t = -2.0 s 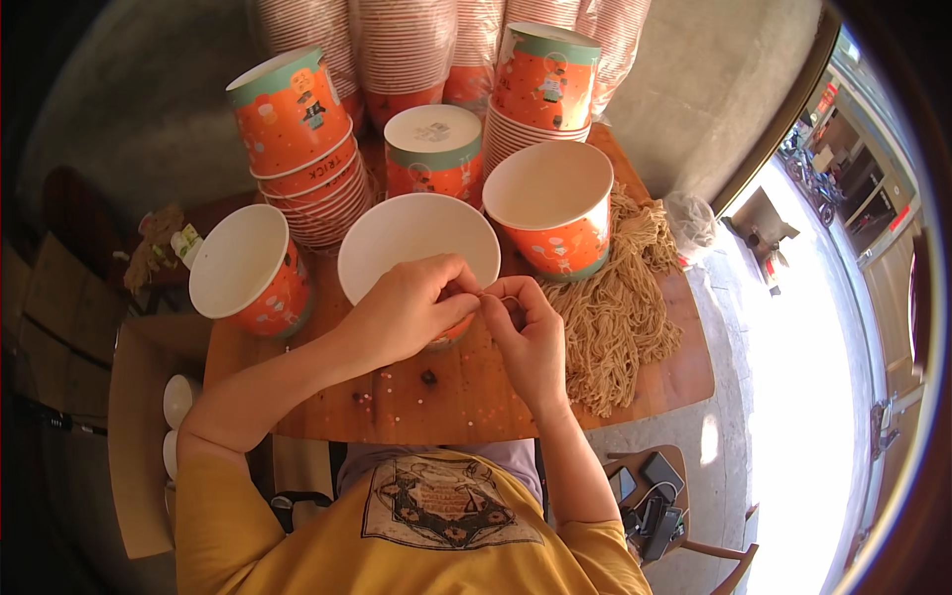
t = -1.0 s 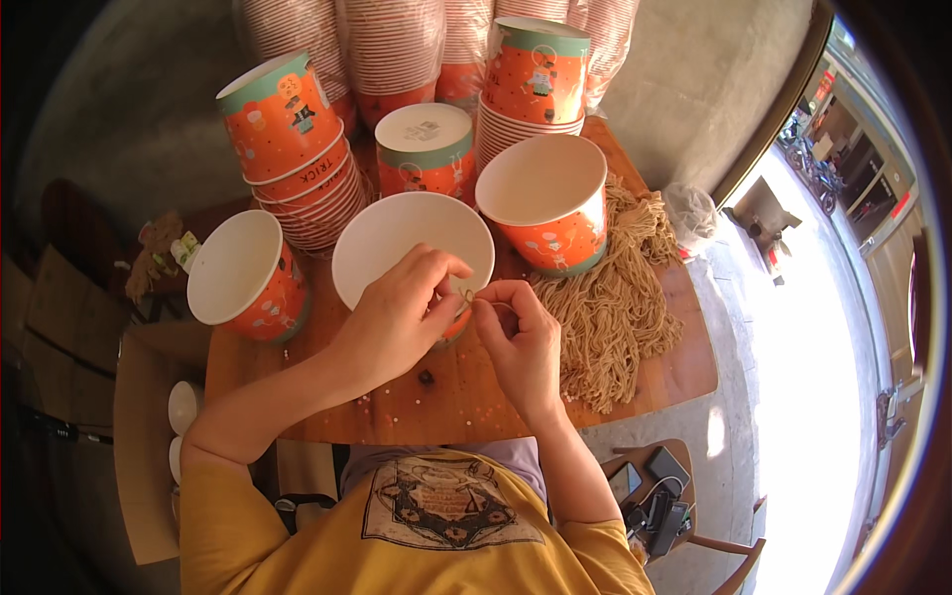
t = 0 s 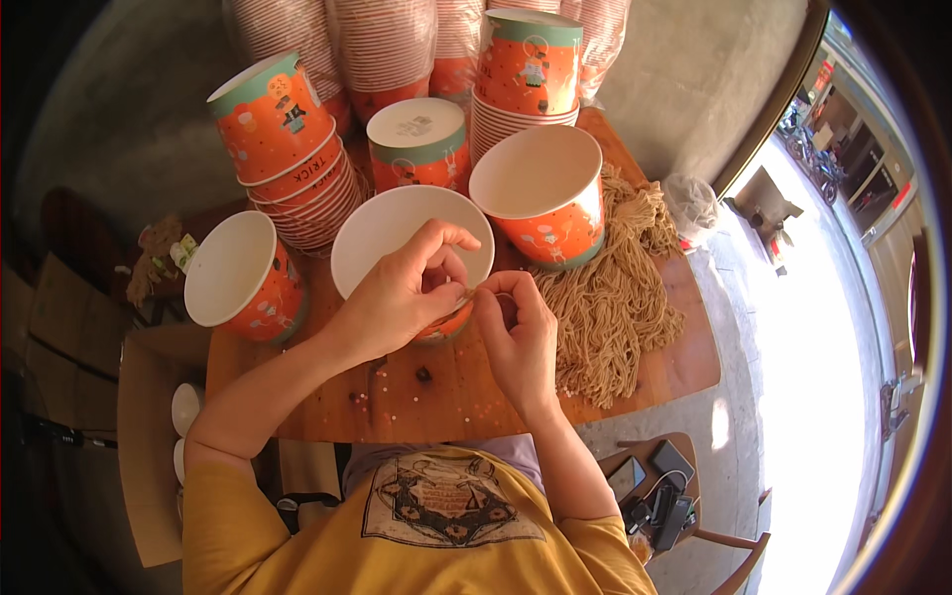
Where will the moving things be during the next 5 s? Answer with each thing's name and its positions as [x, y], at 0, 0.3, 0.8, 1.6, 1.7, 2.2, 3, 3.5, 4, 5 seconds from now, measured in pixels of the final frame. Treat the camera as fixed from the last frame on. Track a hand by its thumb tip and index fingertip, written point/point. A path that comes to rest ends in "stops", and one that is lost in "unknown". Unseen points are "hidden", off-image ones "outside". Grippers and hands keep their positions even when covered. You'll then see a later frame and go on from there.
orange paper bucket: [412, 253] [414, 252] [417, 253] [419, 252] [419, 252] [421, 252] [424, 251] [427, 254] [422, 256] [448, 294]
piece of tan twine: [470, 293] [474, 290] [474, 291] [485, 296] [486, 295] [486, 294] [486, 302] [473, 306] [486, 320] [408, 312]
left hand: [457, 293]/[470, 250] [464, 284]/[481, 244] [471, 286]/[483, 249] [477, 286]/[481, 256] [476, 285]/[479, 257] [478, 303]/[489, 271] [459, 296]/[461, 288] [461, 298]/[458, 291] [427, 327]/[427, 309] [392, 315]/[398, 313]
right hand: [478, 296]/[487, 294] [483, 293]/[491, 291] [484, 305]/[492, 287] [499, 296]/[490, 303] [500, 298]/[491, 302] [494, 298]/[495, 292] [505, 309]/[505, 306] [483, 313]/[492, 306] [507, 344]/[515, 337] [417, 265]/[427, 277]

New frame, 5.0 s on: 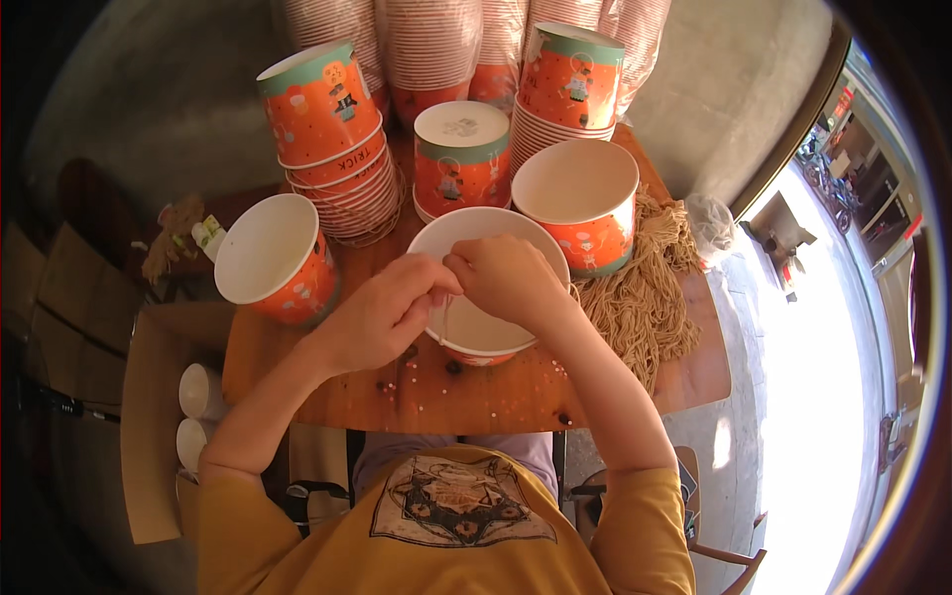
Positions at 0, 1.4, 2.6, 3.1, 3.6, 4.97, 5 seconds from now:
orange paper bucket: [488, 290] [477, 284] [436, 249] [436, 249] [436, 245] [421, 253] [422, 253]
piece of tan twine: [446, 305] [454, 282] [511, 264] [513, 292] [517, 275] [501, 253] [501, 253]
left hand: [434, 306]/[440, 304] [438, 357]/[445, 342] [515, 354]/[517, 347] [487, 359]/[488, 348] [468, 288]/[461, 273] [433, 309]/[449, 295] [433, 309]/[450, 295]
right hand: [458, 260]/[465, 273] [469, 249]/[482, 268] [589, 268]/[563, 258] [502, 365]/[501, 323] [591, 292]/[576, 295] [472, 336]/[476, 335] [468, 337]/[473, 336]

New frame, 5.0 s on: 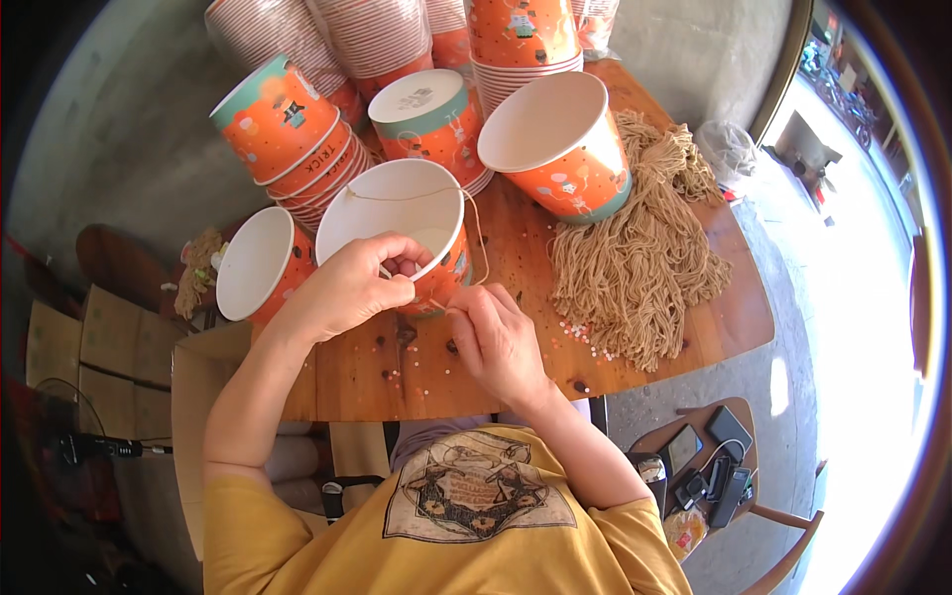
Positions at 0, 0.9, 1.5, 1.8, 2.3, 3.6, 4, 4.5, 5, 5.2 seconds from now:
piece of tan twine: [473, 216] [466, 207] [469, 204] [471, 194] [466, 233] [475, 250] [461, 262] [461, 253] [456, 255] [453, 261]
left hand: [410, 289]/[429, 271] [412, 290]/[436, 252] [422, 249]/[421, 255] [430, 224]/[438, 229] [444, 247]/[456, 243] [467, 247]/[474, 257] [459, 247]/[469, 242] [448, 256]/[468, 222] [441, 264]/[455, 240] [442, 265]/[442, 248]
right hand: [455, 311]/[459, 310] [448, 284]/[456, 290] [449, 272]/[460, 273] [468, 263]/[475, 256] [476, 233]/[469, 225] [465, 275]/[478, 264] [478, 272]/[471, 255] [473, 261]/[486, 246] [467, 265]/[478, 259] [464, 267]/[476, 261]

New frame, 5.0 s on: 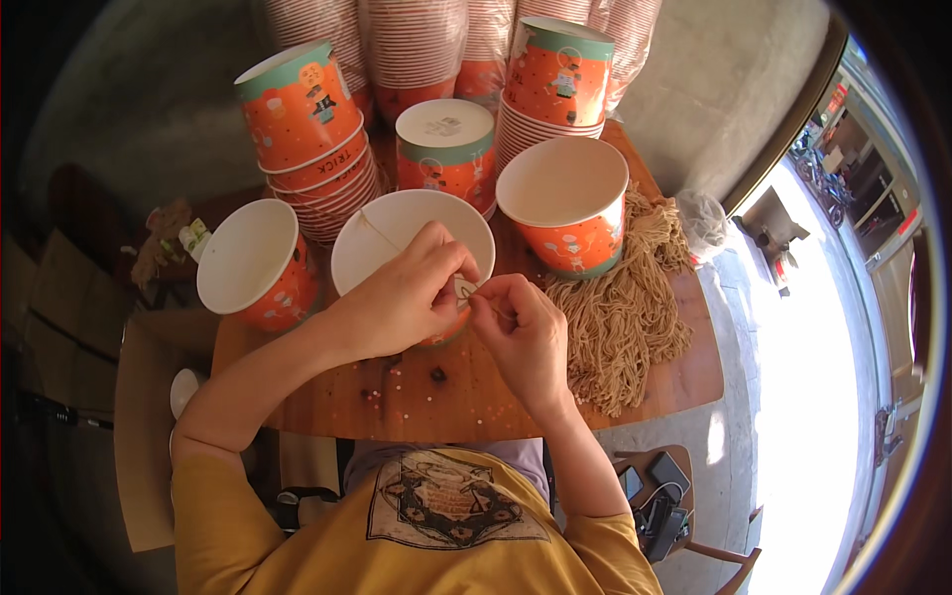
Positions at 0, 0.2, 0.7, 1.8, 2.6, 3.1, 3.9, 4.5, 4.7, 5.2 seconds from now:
orange paper bucket: [412, 259] [411, 258] [413, 258] [417, 261] [425, 262] [430, 258] [430, 260] [433, 261] [433, 260] [453, 287]
piece of tan twine: [466, 293] [461, 298] [463, 298] [473, 298] [479, 297] [487, 301] [481, 310] [473, 314] [471, 309] [459, 300]
left hand: [448, 299]/[469, 279] [449, 300]/[454, 284] [452, 295]/[458, 284] [464, 302]/[470, 266] [475, 307]/[479, 278] [467, 291]/[473, 288] [465, 301]/[465, 296] [461, 308]/[464, 300] [458, 315]/[454, 294] [427, 349]/[427, 339]
right hand: [474, 304]/[486, 300] [470, 305]/[484, 301] [469, 306]/[481, 303] [481, 301]/[491, 294] [484, 307]/[490, 300] [492, 308]/[495, 304] [485, 327]/[496, 315] [484, 322]/[491, 316] [495, 336]/[502, 314] [473, 296]/[473, 290]

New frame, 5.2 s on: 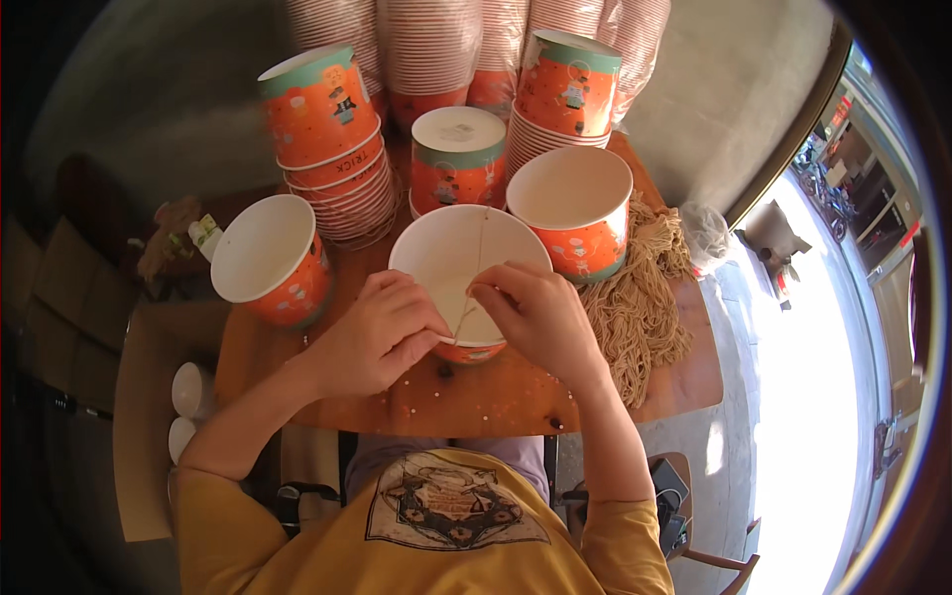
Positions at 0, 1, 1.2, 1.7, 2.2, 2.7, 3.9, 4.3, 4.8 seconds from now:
orange paper bucket: [469, 280] [450, 267] [450, 265] [440, 297] [374, 170] [293, 82] [322, 109] stops
orange paper bucket: [271, 260] [271, 260] [271, 260] [271, 260] [271, 260] [271, 260] [394, 278] stops
piece of tan twine: [472, 295] [437, 282] [437, 282] [482, 255] hidden hidden hidden hidden hidden
left hand: [438, 342]/[439, 332] [422, 317]/[418, 308] [429, 322]/[423, 312] [396, 331]/[398, 320] [348, 520]/[365, 498] [237, 355]/[245, 333] [388, 356]/[406, 321] [499, 396]/[501, 344] [416, 404]/[429, 411]
right hand: [484, 293]/[484, 287] [454, 271]/[462, 276] [455, 272]/[463, 278] [492, 319]/[493, 292] [496, 156]/[494, 177] [365, 90]/[363, 101] [605, 307]/[604, 297] [521, 374]/[523, 363] [487, 365]/[483, 350]

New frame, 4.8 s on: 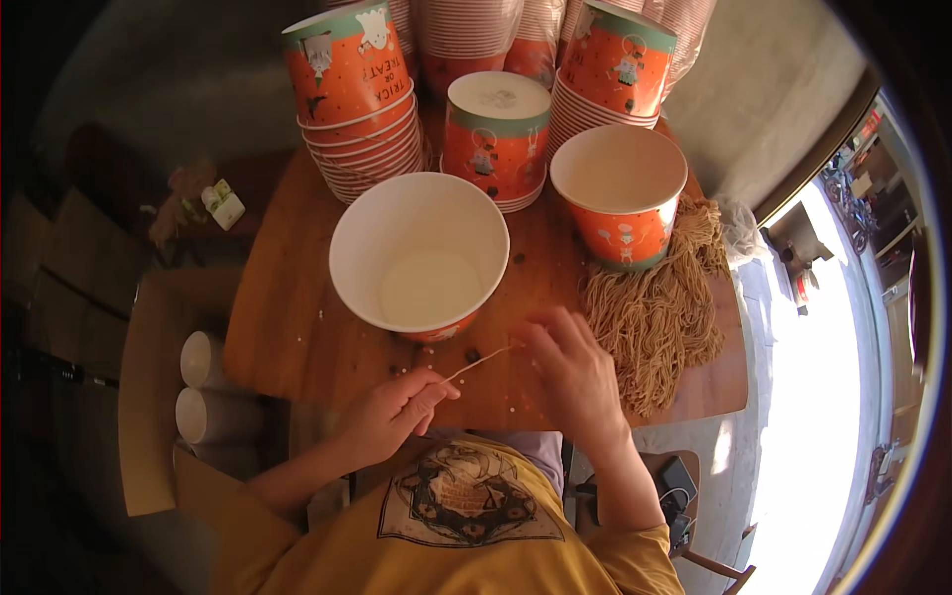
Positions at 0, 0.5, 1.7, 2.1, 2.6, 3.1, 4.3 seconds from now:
piece of tan twine: [479, 361] [551, 352] [558, 349] [570, 344] [570, 313] [576, 312] [532, 284]
left hand: [441, 393]/[453, 400] [398, 371]/[395, 375] [429, 305]/[450, 287] [444, 290]/[440, 290] [465, 299]/[474, 288] [470, 304]/[478, 292] [513, 295]/[505, 310]
right hand: [521, 356]/[519, 340] [450, 380]/[448, 370] [456, 326]/[463, 323] [467, 323]/[477, 322] [473, 329]/[489, 316] [479, 321]/[495, 310] [520, 319]/[531, 308]

